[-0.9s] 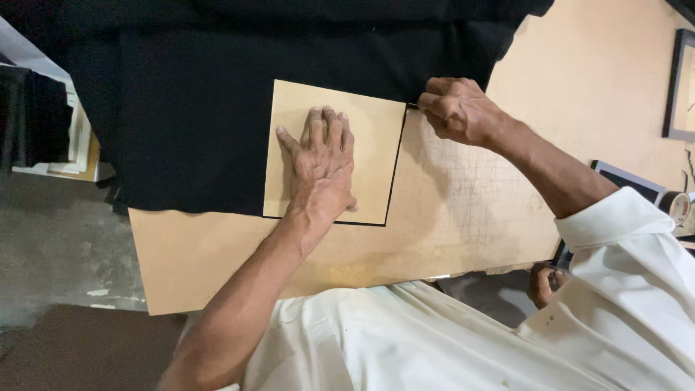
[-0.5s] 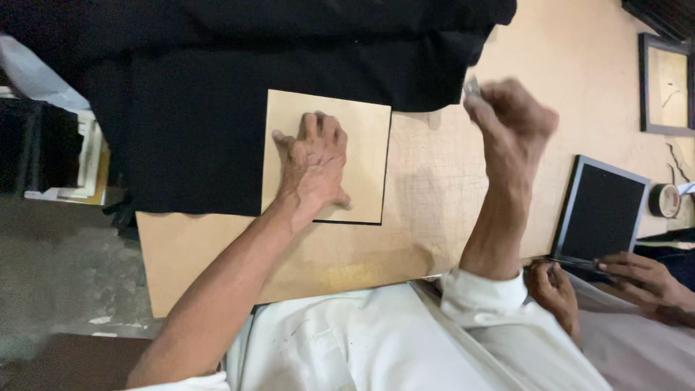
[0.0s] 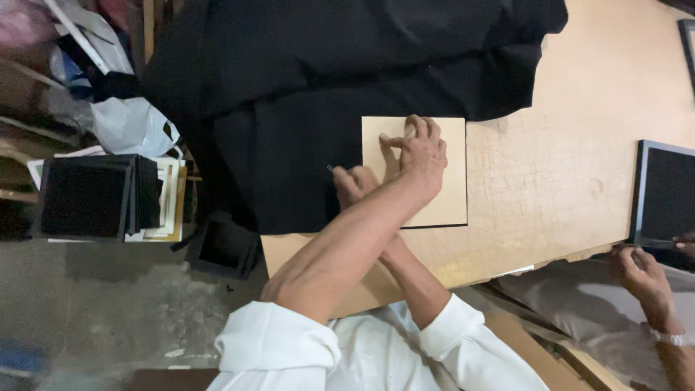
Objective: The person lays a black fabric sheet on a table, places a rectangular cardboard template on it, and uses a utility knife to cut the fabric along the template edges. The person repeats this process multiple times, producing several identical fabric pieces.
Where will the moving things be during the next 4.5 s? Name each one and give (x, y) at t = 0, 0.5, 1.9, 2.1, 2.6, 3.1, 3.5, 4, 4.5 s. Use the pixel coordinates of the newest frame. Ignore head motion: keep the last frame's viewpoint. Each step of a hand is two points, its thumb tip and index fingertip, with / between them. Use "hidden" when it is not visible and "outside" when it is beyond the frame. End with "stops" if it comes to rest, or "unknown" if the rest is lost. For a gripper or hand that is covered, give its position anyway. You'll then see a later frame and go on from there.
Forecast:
tan cardboard template: (414, 172) (425, 173) (423, 176) (420, 174) (408, 171) (414, 181) (494, 204) (529, 204) (564, 195)
small metal utility blade: (331, 169) (373, 118) hidden (396, 257) hidden hidden hidden hidden (484, 242)
square black fabric piece: hidden hidden hidden hidden hidden hidden (413, 175) (421, 177) (469, 191)
left hand: (414, 165)/(420, 135) (381, 128)/(385, 134) (412, 166)/(437, 137) (417, 190)/(433, 140) (393, 195)/(374, 171) (384, 179)/(366, 165) (409, 200)/(393, 172) (429, 237)/(426, 207) (453, 232)/(456, 228)
right hand: (347, 190)/(349, 187) (398, 146)/(401, 146) (362, 264)/(366, 247) (398, 264)/(400, 254) (472, 206)/(483, 189) (471, 199)/(473, 182) (551, 235)/(560, 221) (573, 247)/(583, 236) (598, 245)/(606, 232)

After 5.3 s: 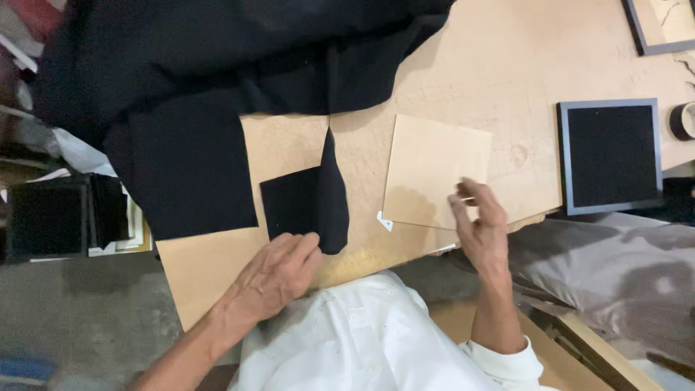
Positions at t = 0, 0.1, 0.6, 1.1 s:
square black fabric piece: (311, 202) (313, 204) (315, 224) (385, 277)
left hand: (301, 257)/(303, 257) (296, 266)/(302, 264) (331, 297)/(326, 300) (351, 275)/(356, 265)
right hand: (453, 200)/(463, 180) (427, 214)/(430, 196) (361, 142)/(345, 112) (387, 163)/(393, 136)

